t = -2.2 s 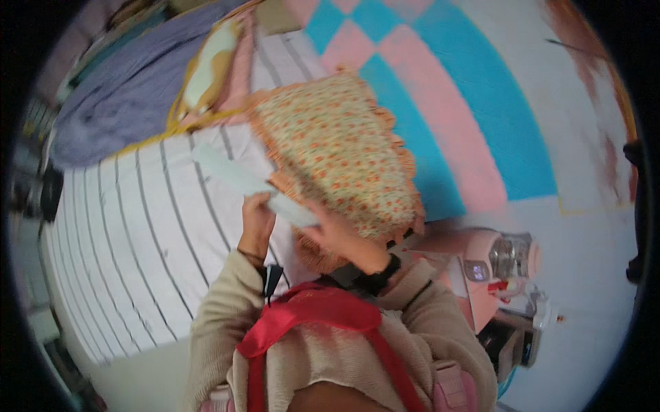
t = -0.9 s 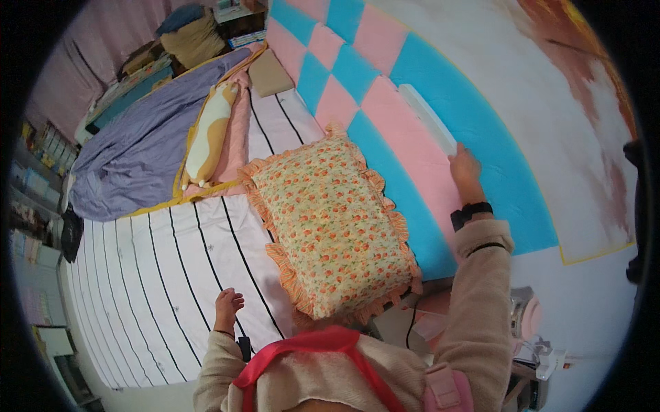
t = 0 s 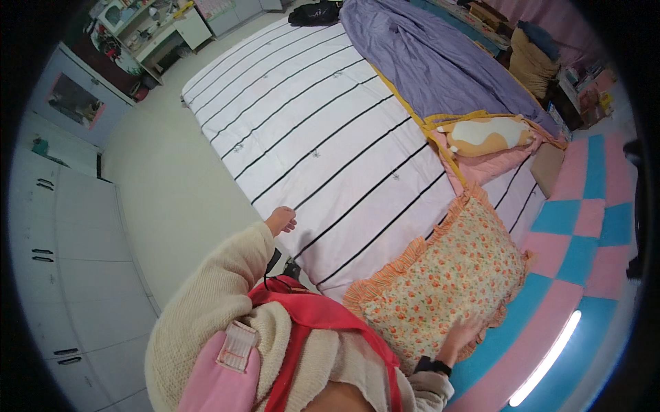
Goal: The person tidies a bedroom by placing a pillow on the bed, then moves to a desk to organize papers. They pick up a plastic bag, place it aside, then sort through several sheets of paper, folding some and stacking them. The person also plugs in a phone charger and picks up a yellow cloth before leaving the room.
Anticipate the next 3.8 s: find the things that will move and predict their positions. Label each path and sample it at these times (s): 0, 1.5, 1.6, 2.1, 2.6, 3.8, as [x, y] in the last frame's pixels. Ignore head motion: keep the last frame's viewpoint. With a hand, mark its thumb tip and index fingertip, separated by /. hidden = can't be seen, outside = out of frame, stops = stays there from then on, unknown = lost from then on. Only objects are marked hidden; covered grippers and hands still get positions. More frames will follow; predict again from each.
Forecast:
left hand: [295, 214]/[296, 215] [320, 204]/[320, 203] [317, 206]/[317, 205] [304, 209]/[305, 208] [311, 222]/[312, 219] [355, 207]/[360, 195]
right hand: [463, 320]/[477, 312] [511, 388]/[521, 399] [512, 387]/[521, 399] [517, 391]/[525, 405] [498, 299]/[503, 300] [485, 147]/[489, 142]

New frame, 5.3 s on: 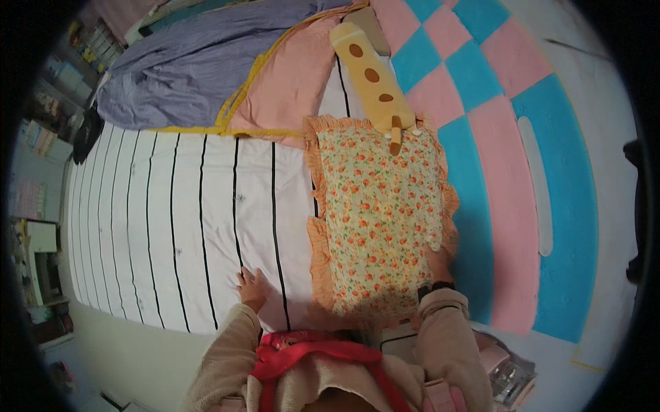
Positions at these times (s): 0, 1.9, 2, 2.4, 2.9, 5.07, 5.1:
left hand: [267, 288]/[257, 271] outside outside outside [119, 385]/[119, 384] [33, 180]/[33, 177] [32, 172]/[32, 169]
right hand: [427, 247]/[443, 249] [219, 269]/[224, 264] [190, 260]/[194, 255] [131, 291]/[135, 287] [122, 293]/[126, 292] [80, 202]/[80, 205] [81, 201]/[82, 204]

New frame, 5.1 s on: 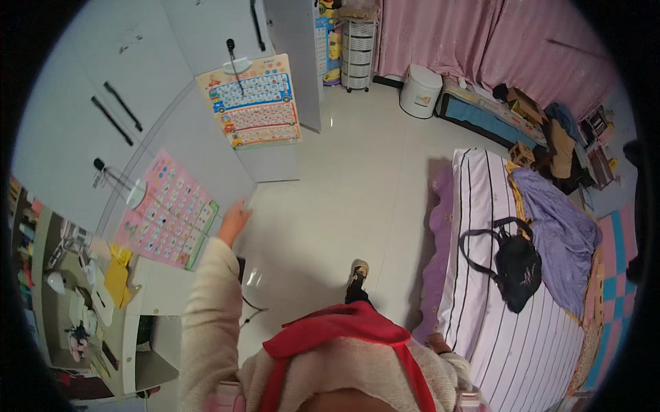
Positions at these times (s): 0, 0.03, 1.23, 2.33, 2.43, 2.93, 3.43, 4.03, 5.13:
wardrobe door with orange poster: [247, 88] [247, 88] [237, 36] [215, 37] [212, 39] [200, 43] [211, 59] [211, 59] hidden
wardrobe door with black handle and lettering: [297, 57] [297, 57] [297, 57] [259, 5] [255, 5] [250, 13] [247, 13] hidden hidden
left hand: [246, 218]/[241, 206] [253, 197]/[248, 184] [256, 38]/[255, 39] [242, 34]/[239, 38] [238, 31]/[235, 35] [243, 36]/[228, 37] [302, 207]/[301, 217] [282, 266]/[278, 275] [250, 400]/[253, 405]
right hand: [427, 336]/[425, 341] [425, 334]/[424, 338] [348, 43]/[347, 44] [251, 11]/[248, 14] [245, 13]/[241, 17] [234, 18]/[231, 20] [274, 74]/[274, 74] [226, 165]/[229, 167] [180, 288]/[182, 287]

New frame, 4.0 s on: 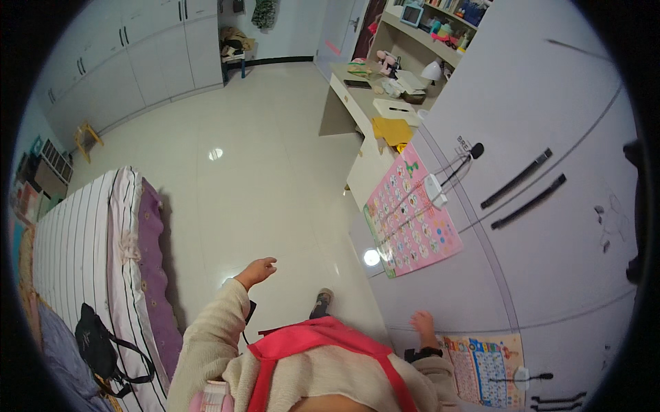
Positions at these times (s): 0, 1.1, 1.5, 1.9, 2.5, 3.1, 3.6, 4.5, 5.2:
black smartphone: [357, 83] [357, 83] [357, 83] [362, 86] [356, 82] [280, 66] [194, 54] [94, 152] [54, 171]
left hand: [274, 269]/[274, 261] [246, 153]/[243, 152] [334, 95]/[335, 88] [353, 97]/[356, 86] [350, 87]/[346, 92] [277, 69]/[273, 74] [187, 63]/[204, 57] [96, 158]/[103, 157] [55, 175]/[60, 175]
right hand: [418, 313]/[414, 315] [357, 188]/[358, 191] [349, 124]/[349, 126] [362, 125]/[361, 129] [359, 100]/[356, 105] [290, 58]/[281, 62] [198, 44]/[188, 52] [176, 97]/[177, 97] [107, 129]/[108, 129]

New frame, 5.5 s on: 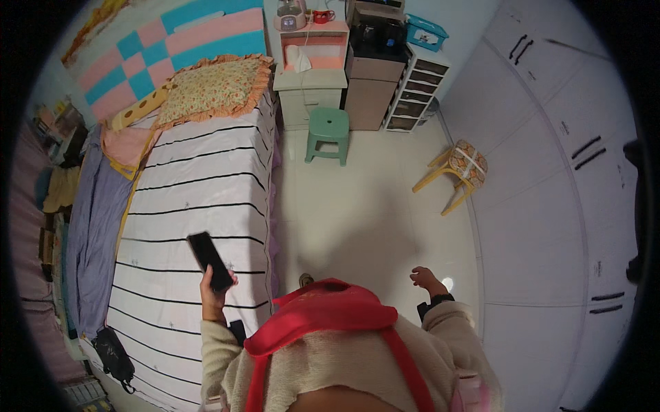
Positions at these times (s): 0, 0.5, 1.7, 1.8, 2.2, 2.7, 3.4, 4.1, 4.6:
black smartphone: [210, 262] [232, 155] [240, 92] [248, 86] [280, 64] [285, 46] [254, 39] [289, 38] [249, 37]
white charging cable: hidden [308, 25] [304, 31] [309, 37] [318, 38] [309, 12] [321, 49] [307, 14] [298, 19]
left hand: [206, 267]/[224, 270] [228, 159]/[242, 168] [239, 95]/[251, 104] [247, 89]/[258, 96] [279, 68]/[288, 72] [282, 49]/[292, 51] [260, 43]/[264, 47] [292, 42]/[293, 44] [246, 38]/[256, 36]
right hand: [413, 281]/[412, 274] [395, 207]/[398, 206] [299, 79]/[301, 80] [303, 79]/[305, 81] [321, 75]/[323, 76] [302, 52]/[304, 55] [331, 52]/[329, 53] [284, 32]/[281, 36] [275, 39]/[276, 44]

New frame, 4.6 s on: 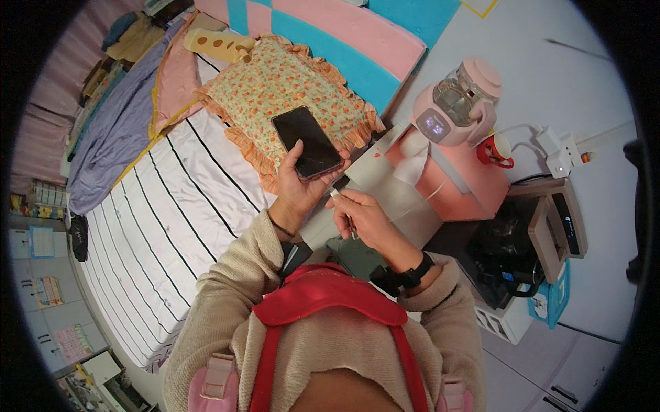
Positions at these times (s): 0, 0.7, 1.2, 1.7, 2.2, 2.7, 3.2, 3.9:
black smartphone: [306, 142] [315, 143] [306, 163] [289, 120] stops
white charging cable: [410, 208] [413, 209] [400, 207] [380, 186] [377, 184] [377, 184] [377, 184] hidden
left hand: [297, 141]/[330, 141] [325, 156]/[351, 156] [302, 158]/[323, 166] [282, 125]/[295, 130] [248, 187]/[251, 191] [197, 263]/[201, 265] [204, 324]/[209, 324] [269, 407]/[271, 406]
right hand: [339, 197]/[330, 209] [347, 189]/[339, 201] [365, 207]/[363, 206] [409, 268]/[406, 268] [408, 286]/[406, 289] [411, 278]/[409, 280] [407, 255]/[405, 259] [306, 273]/[309, 273]

